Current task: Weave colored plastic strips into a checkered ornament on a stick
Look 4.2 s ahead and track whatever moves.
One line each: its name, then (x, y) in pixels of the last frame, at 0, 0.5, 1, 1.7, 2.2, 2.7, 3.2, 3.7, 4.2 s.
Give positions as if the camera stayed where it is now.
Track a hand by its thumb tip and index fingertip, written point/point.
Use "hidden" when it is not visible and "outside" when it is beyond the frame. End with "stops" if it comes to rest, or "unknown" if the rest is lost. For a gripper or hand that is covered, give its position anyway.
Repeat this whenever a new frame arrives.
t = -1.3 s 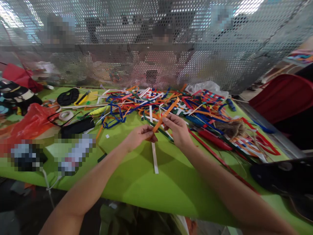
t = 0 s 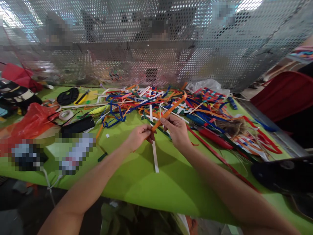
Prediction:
long orange plastic strip: (158, 124) (158, 124) (160, 123) (160, 134) (161, 153) (157, 160) (156, 155) (157, 132) (166, 127)
left hand: (154, 131)/(154, 133) (154, 132)/(155, 133) (155, 130)/(155, 132) (163, 140)/(160, 141) (144, 116)/(146, 116) (143, 119)/(145, 118) (138, 116)/(139, 118) (156, 128)/(156, 136) (159, 141)/(164, 143)
right hand: (161, 118)/(163, 124) (160, 118)/(162, 124) (164, 116)/(165, 121) (169, 114)/(165, 118) (149, 131)/(149, 137) (146, 137)/(146, 142) (144, 137)/(145, 141) (157, 122)/(158, 124) (168, 117)/(167, 120)

